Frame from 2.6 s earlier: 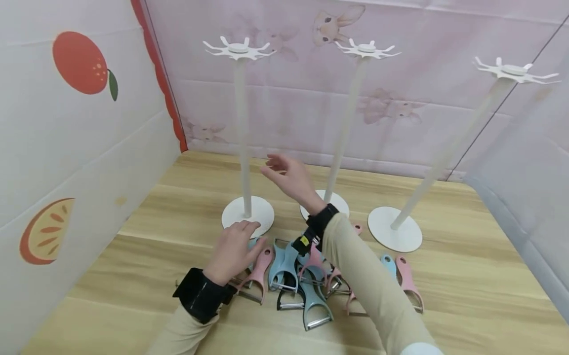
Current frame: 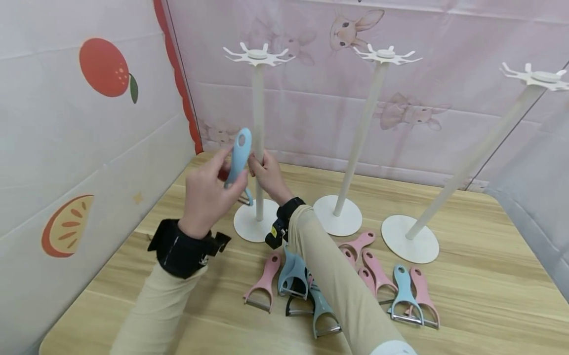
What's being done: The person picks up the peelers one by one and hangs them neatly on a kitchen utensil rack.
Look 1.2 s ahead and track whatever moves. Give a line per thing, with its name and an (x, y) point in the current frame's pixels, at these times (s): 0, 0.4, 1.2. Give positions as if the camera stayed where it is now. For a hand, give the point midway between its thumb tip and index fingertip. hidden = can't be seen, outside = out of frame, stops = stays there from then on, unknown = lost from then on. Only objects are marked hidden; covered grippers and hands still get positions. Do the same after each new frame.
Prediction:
light blue peeler: (240, 163) (242, 123) (255, 96)
left hand: (236, 160) (239, 119) (251, 96)

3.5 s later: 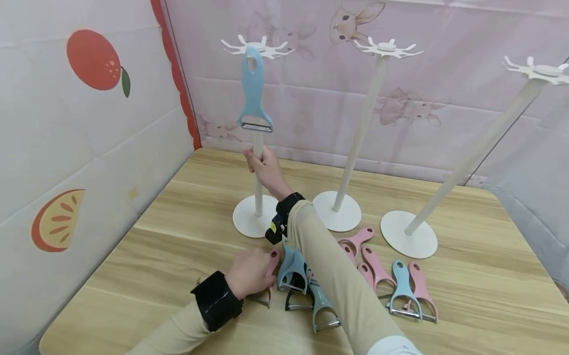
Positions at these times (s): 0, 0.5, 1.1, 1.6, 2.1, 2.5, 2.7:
pink peeler: (270, 270) (264, 263) (239, 222) (216, 163) (217, 106) (223, 83) (229, 81)
left hand: (266, 275) (258, 270) (232, 233) (213, 172) (214, 117) (221, 94) (226, 93)

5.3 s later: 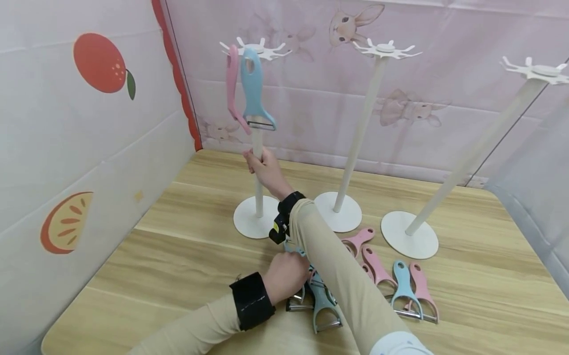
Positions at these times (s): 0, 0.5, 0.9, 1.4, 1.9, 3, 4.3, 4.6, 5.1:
light blue peeler: (301, 260) (300, 267) (272, 275) (234, 238) (210, 154) (219, 76) (222, 95) stops
left hand: (301, 271) (289, 273) (263, 276) (223, 239) (204, 163) (212, 72) (234, 186) (260, 239) (285, 259)

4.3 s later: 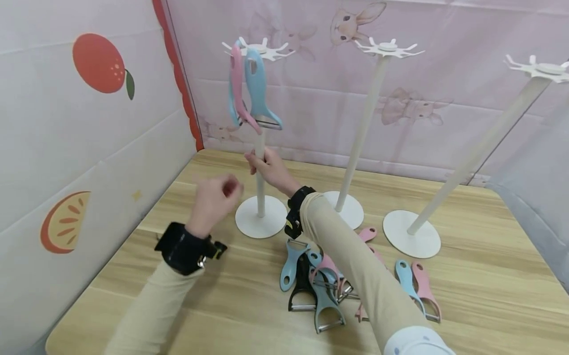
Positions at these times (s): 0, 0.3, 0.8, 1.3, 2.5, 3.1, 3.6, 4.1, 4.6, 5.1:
light blue peeler: (291, 264) (291, 264) (291, 264) (289, 271) (287, 274) (274, 237) (254, 162) (271, 94) (231, 49) (194, 41)
left hand: (236, 185) (262, 238) (288, 258) (290, 263) (283, 266) (269, 236) (249, 164) (265, 100) (226, 55) (192, 40)

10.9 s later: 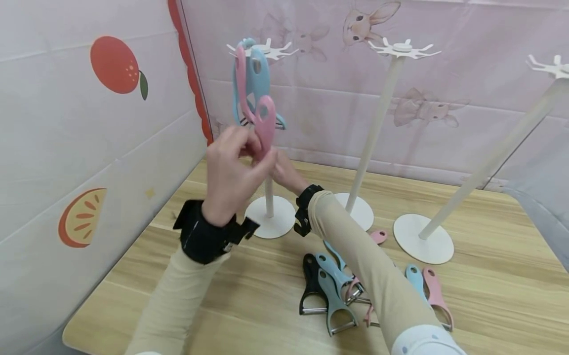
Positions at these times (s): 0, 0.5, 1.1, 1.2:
pink peeler: (265, 130) (287, 78) (282, 86) (283, 86)
left hand: (260, 153) (279, 94) (273, 103) (272, 106)

